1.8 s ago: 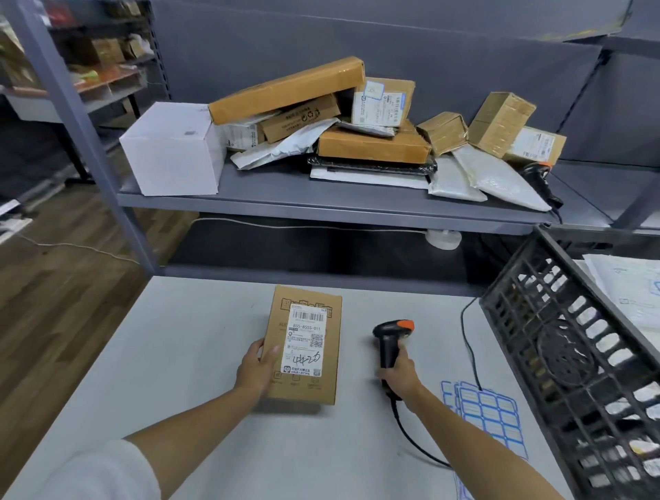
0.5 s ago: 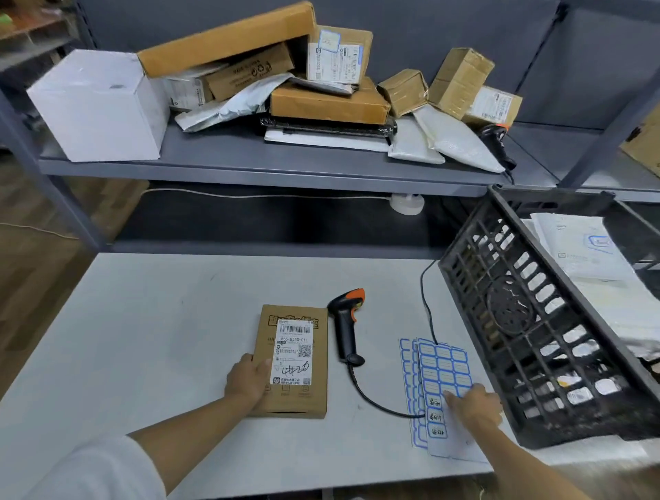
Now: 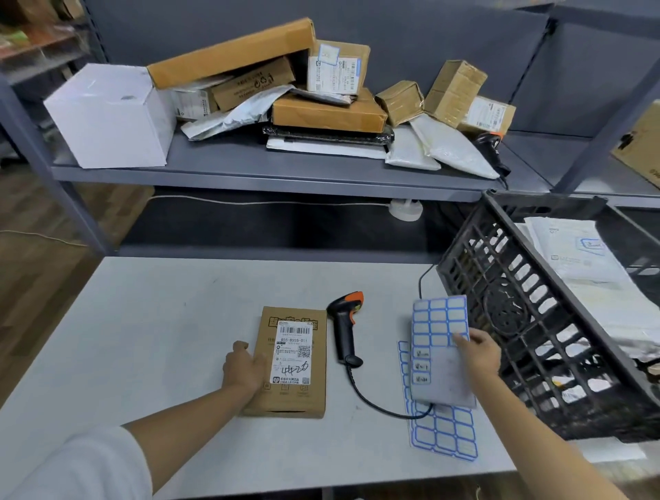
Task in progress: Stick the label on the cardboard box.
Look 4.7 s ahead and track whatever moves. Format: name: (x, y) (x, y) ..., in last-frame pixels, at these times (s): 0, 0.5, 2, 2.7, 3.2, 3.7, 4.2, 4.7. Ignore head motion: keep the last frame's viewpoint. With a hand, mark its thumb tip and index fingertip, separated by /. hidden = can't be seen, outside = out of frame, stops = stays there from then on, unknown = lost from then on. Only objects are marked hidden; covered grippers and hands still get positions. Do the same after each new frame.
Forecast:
partly used sheet of blue-bordered labels: (441, 350) (328, 307) (285, 301) (269, 303) (271, 297) (267, 296) (259, 298) (249, 308)
small blue-bordered handwritten label: (421, 354) (315, 311) (290, 320) (287, 315) (286, 313) (281, 314) (279, 318) (272, 317)
small blue-bordered handwritten label: (421, 366) (317, 326) (288, 331) (295, 328) (294, 325) (287, 328) (285, 330) (278, 332)
left hand: (262, 352)/(244, 345) (287, 289)/(286, 295) (285, 301)/(287, 297) (284, 305)/(279, 293) (282, 301)/(276, 294) (277, 302)/(271, 291) (274, 305)/(270, 295) (267, 309)/(266, 297)
right hand: (454, 336)/(460, 336) (351, 286)/(352, 282) (299, 315)/(299, 306) (292, 305)/(295, 301) (291, 303)/(292, 302) (289, 303)/(288, 308) (289, 307)/(289, 311) (282, 310)/(282, 313)

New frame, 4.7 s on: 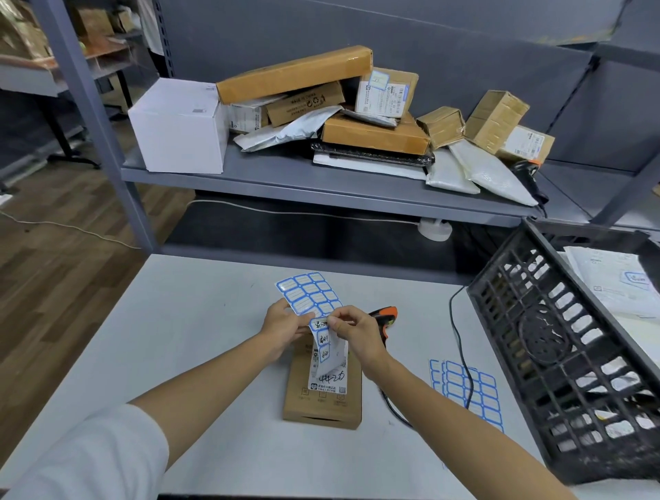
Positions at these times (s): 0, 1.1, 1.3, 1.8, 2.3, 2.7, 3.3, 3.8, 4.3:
partly used sheet of blue-bordered labels: (317, 312) (289, 312) (268, 310) (267, 323) (270, 325) (273, 328) (330, 331) (455, 401) (468, 413)
small blue-bordered handwritten label: (321, 324) (344, 315) (348, 340) (339, 362) stops
small blue-bordered handwritten label: (323, 339) (284, 330) (262, 328) (257, 335) (260, 337) (262, 338) (311, 356) (431, 403) (457, 427)
left hand: (314, 315)/(312, 304) (277, 309)/(278, 294) (260, 303)/(261, 291) (254, 311)/(257, 299) (258, 312)/(260, 300) (261, 313)/(263, 301) (301, 327)/(305, 319) (292, 344)/(290, 335) (280, 357)/(278, 351)
right hand: (329, 317)/(330, 320) (350, 316)/(352, 319) (353, 339)/(359, 342) (344, 361)/(354, 358) (345, 360)/(349, 344) (356, 366)/(344, 355) (356, 328)/(357, 326) (478, 398)/(487, 403) (498, 417)/(521, 426)

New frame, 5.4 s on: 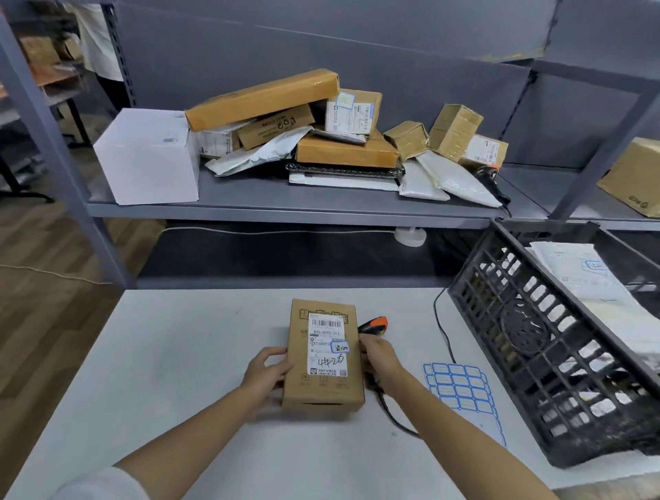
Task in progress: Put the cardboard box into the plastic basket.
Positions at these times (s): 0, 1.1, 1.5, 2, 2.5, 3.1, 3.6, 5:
flat brown cardboard box with shipping label: (324, 355) (522, 291) (649, 309) outside outside outside outside (637, 362)
small blue-bordered handwritten label: (339, 346) (507, 268) (617, 281) outside outside (651, 328) (645, 361) (635, 356)
left hand: (293, 360)/(290, 355) (460, 287)/(445, 278) (564, 297)/(541, 288) (624, 252)/(601, 246) (619, 250)/(596, 241) (577, 234)/(565, 229) (572, 237)/(560, 232) (558, 292)/(531, 279)
right hand: (359, 341)/(350, 348) (577, 289)/(568, 267) outside/(659, 288) outside outside outside/(641, 306) (659, 349)/(626, 335) (569, 263)/(554, 252)

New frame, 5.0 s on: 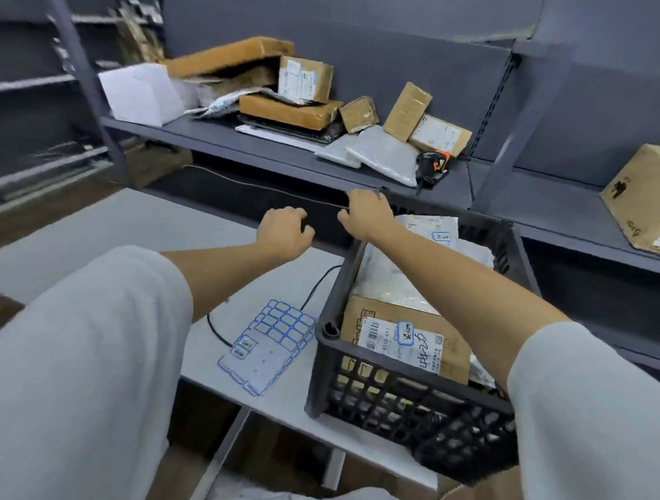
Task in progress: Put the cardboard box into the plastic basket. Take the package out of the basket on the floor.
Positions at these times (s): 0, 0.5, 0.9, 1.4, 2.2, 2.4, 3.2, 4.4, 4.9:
white bubble mailer package: hidden hidden (75, 440) (75, 440) (75, 440) (75, 440) (75, 440) (41, 443) outside
left hand: (307, 223)/(303, 212) (43, 329)/(38, 315) outside outside outside outside outside outside outside
right hand: (345, 207)/(352, 202) (51, 285)/(61, 261) outside outside outside outside (35, 438)/(38, 428) (45, 426)/(37, 425) outside

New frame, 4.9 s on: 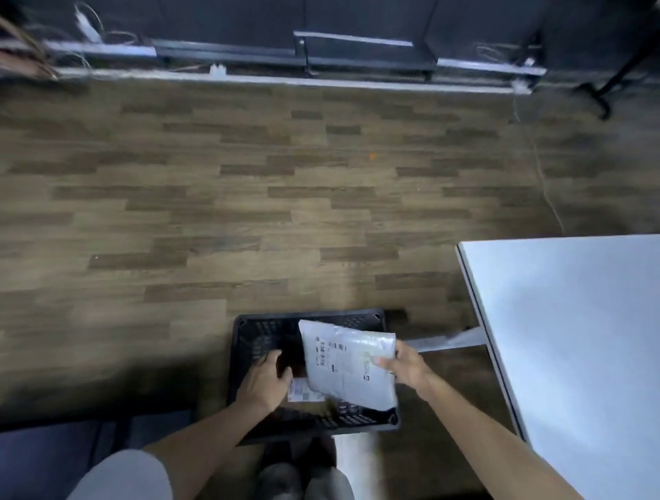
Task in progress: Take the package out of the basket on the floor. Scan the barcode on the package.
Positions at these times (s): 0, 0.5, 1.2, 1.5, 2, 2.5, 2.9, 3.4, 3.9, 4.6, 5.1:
white bubble mailer package: (349, 364) (383, 313) (640, 363) outside outside outside outside stops
left hand: (289, 363)/(280, 345) (316, 301)/(272, 288) (595, 383)/(548, 327) outside outside outside outside outside outside outside outside
right hand: (372, 362)/(375, 349) (436, 333)/(425, 323) outside/(637, 410) outside outside outside outside outside outside outside outside

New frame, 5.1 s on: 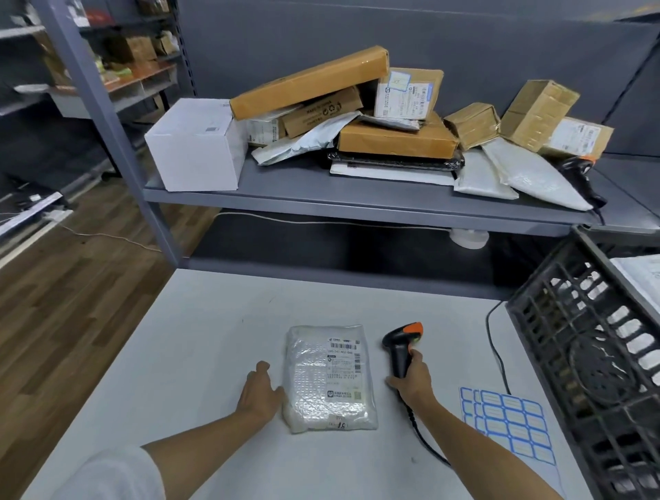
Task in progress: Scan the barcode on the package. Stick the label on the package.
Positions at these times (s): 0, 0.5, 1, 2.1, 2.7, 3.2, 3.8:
partly used sheet of blue-bordered labels: (513, 433) (513, 433) (516, 466) (357, 355) (337, 377) (336, 379) (340, 371)
small blue-bordered handwritten label: hidden (504, 475) (504, 475) (334, 355) (328, 352) (328, 358) (335, 342)
left hand: (280, 386)/(266, 363) (317, 375)/(310, 351) (318, 386)/(309, 362) (335, 335)/(338, 338) (324, 333)/(329, 333) (324, 338)/(330, 338) (328, 368)/(332, 330)
right hand: (385, 379)/(409, 354) (510, 415)/(523, 407) (514, 461)/(553, 471) (367, 332)/(368, 327) (336, 348)/(333, 336) (336, 354)/(332, 351) (344, 337)/(342, 341)

